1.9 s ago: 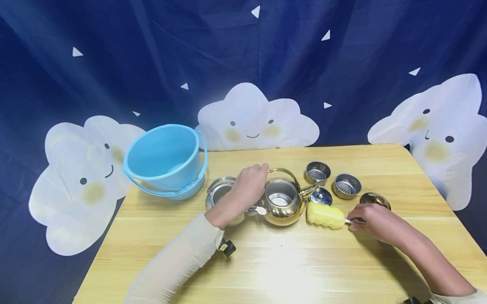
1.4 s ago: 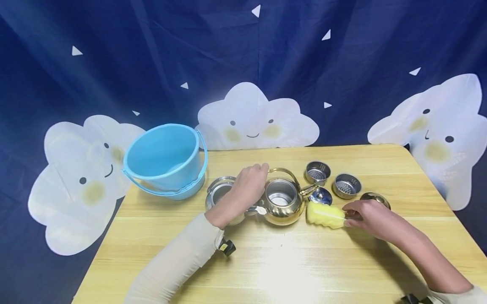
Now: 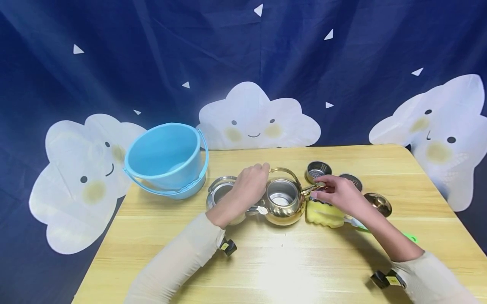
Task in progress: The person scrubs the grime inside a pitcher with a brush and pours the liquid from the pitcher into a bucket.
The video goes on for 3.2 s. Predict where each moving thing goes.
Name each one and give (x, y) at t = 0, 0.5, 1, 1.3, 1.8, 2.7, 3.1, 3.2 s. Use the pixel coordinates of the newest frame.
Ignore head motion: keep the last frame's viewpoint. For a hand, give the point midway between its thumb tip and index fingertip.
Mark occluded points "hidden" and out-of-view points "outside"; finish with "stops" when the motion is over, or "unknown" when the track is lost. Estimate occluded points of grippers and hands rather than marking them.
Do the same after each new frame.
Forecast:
gold metal teapot: (284, 203) (284, 204) (284, 204) (285, 202) (284, 187) (259, 156) (237, 139) hidden
left hand: (262, 177) (261, 178) (261, 181) (264, 178) (265, 169) (239, 151) (218, 132) unknown
right hand: (312, 188) (310, 189) (309, 189) (311, 185) (315, 172) (289, 138) (268, 121) unknown

